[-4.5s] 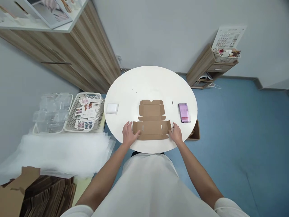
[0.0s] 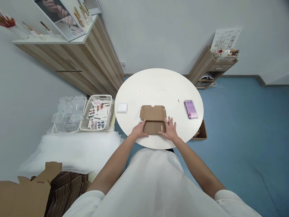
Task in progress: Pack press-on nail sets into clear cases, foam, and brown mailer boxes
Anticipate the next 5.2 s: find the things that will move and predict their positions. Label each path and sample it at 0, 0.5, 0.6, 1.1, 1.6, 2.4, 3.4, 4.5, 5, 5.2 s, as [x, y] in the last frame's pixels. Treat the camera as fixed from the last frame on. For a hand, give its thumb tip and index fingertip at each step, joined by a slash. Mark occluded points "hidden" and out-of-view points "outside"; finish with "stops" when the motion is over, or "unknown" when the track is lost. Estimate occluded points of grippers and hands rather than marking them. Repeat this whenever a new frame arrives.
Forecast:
brown cardboard mailer box: [154, 121] [156, 121] [156, 121] [156, 120] [160, 119] [163, 114] stops
white foam-wrapped nail case: [122, 108] [122, 108] [122, 108] [122, 108] [122, 108] [122, 108] [122, 108] [144, 110] [164, 120] [164, 120]
left hand: [148, 137]/[145, 119] [152, 136]/[148, 119] [152, 136]/[148, 119] [154, 136]/[150, 120] [159, 136]/[152, 119] [161, 130]/[153, 122] [123, 115]/[119, 112] [140, 114]/[138, 110] [161, 123]/[160, 120] [162, 125]/[161, 121]
right hand: [160, 133]/[165, 119] [171, 129]/[170, 122] [172, 128]/[170, 121] [167, 126]/[169, 123] [170, 128]/[171, 126] [172, 124]/[172, 121] [132, 119]/[133, 117] [149, 112]/[149, 110] [170, 123]/[169, 118] [170, 124]/[167, 120]

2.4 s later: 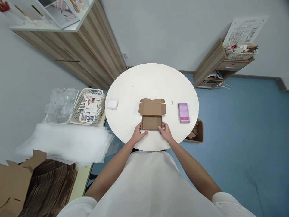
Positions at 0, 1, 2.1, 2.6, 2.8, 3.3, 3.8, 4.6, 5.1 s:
brown cardboard mailer box: [152, 116] [152, 114] [152, 114] [152, 114] [152, 114] [152, 114] [152, 114] [151, 120] [151, 123]
white foam-wrapped nail case: [112, 104] [112, 104] [131, 110] [152, 122] [153, 122] [152, 123] [152, 123] hidden hidden
left hand: [147, 132]/[142, 122] [112, 113]/[108, 108] [126, 114]/[125, 109] [149, 125]/[149, 121] [149, 127]/[149, 123] [147, 123]/[145, 118] [137, 107]/[142, 109] [137, 115]/[142, 119] [142, 126]/[139, 123]
right hand: [160, 127]/[162, 124] [119, 118]/[121, 115] [135, 113]/[136, 111] [158, 126]/[158, 120] [158, 127]/[156, 122] [159, 128]/[159, 119] [168, 108]/[162, 110] [166, 116]/[161, 118] [162, 126]/[163, 123]

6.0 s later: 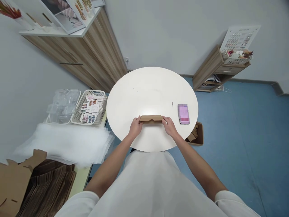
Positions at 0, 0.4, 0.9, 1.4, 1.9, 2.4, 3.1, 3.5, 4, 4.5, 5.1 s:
brown cardboard mailer box: [151, 119] [151, 117] [152, 119] [152, 119] [151, 120] [151, 121] [150, 129] [150, 129] [149, 133] [163, 133] [217, 144]
left hand: [142, 122]/[142, 116] [143, 122]/[142, 115] [141, 120]/[143, 117] [142, 120]/[142, 114] [140, 119]/[141, 116] [141, 121]/[140, 118] [143, 133]/[138, 126] [142, 135]/[141, 127] [140, 132]/[139, 125] [154, 131]/[153, 127] [212, 139]/[206, 132]
right hand: [163, 120]/[162, 116] [163, 117]/[161, 115] [164, 116]/[160, 118] [163, 117]/[160, 117] [163, 117]/[161, 116] [161, 121]/[161, 118] [159, 135]/[161, 130] [159, 135]/[161, 130] [160, 136]/[161, 131] [173, 138]/[175, 132] [223, 153]/[226, 149]

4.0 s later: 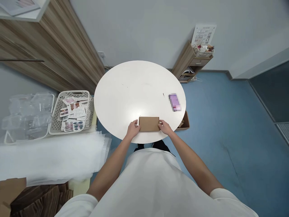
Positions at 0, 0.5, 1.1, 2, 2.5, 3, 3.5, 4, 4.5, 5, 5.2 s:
brown cardboard mailer box: [149, 124] [162, 121] [203, 121] hidden hidden hidden hidden hidden hidden hidden hidden
card of blue press-on nails: [78, 126] [78, 126] [78, 126] [78, 126] [78, 126] [78, 126] [78, 126] [77, 126] [77, 126] [74, 118] [91, 115]
left hand: [140, 126]/[137, 120] [154, 122]/[152, 118] [200, 118]/[194, 113] [167, 121]/[164, 117] [125, 139]/[122, 135] [107, 140]/[103, 136] [72, 132]/[70, 128] [75, 128]/[75, 128] [75, 128]/[73, 125] [69, 120]/[72, 119] [84, 118]/[87, 117]
right hand: [159, 125]/[159, 121] [172, 124]/[171, 118] [209, 126]/[209, 124] [190, 120]/[188, 116] [136, 131]/[135, 130] [114, 128]/[113, 127] [81, 125]/[78, 123] [79, 125]/[76, 124] [77, 125]/[75, 125] [73, 111]/[75, 111] [93, 108]/[93, 108]

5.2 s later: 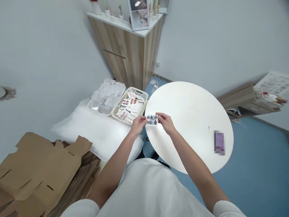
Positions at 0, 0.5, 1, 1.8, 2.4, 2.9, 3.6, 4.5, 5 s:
card of blue press-on nails: [152, 120] [186, 142] [190, 146] [188, 149] [175, 139] [155, 125] [153, 122] [152, 118] [152, 118]
left hand: [148, 120]/[147, 119] [185, 140]/[184, 139] [186, 145]/[183, 140] [187, 146]/[183, 141] [171, 145]/[173, 133] [152, 130]/[152, 120] [150, 127]/[150, 119] [146, 127]/[144, 121] [136, 145]/[134, 140]
right hand: [158, 117]/[156, 115] [194, 143]/[190, 141] [199, 147]/[197, 146] [193, 158]/[194, 143] [179, 148]/[181, 134] [158, 130]/[160, 121] [155, 127]/[157, 122] [160, 126]/[161, 121] [154, 134]/[152, 132]

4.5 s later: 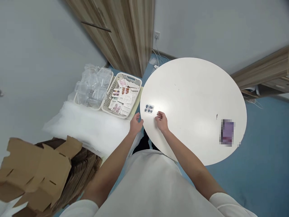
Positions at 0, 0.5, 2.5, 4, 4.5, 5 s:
clear plastic case: hidden hidden [101, 99] [193, 147] [203, 144] [207, 146]
left hand: [142, 120]/[139, 113] [131, 141]/[129, 135] [95, 102]/[94, 96] [189, 152]/[184, 140] [200, 144]/[193, 135] [202, 159]/[202, 134]
right hand: [157, 117]/[158, 112] [150, 128]/[148, 126] [103, 99]/[106, 94] [205, 153]/[202, 149] [205, 161]/[209, 146] [208, 158]/[211, 148]

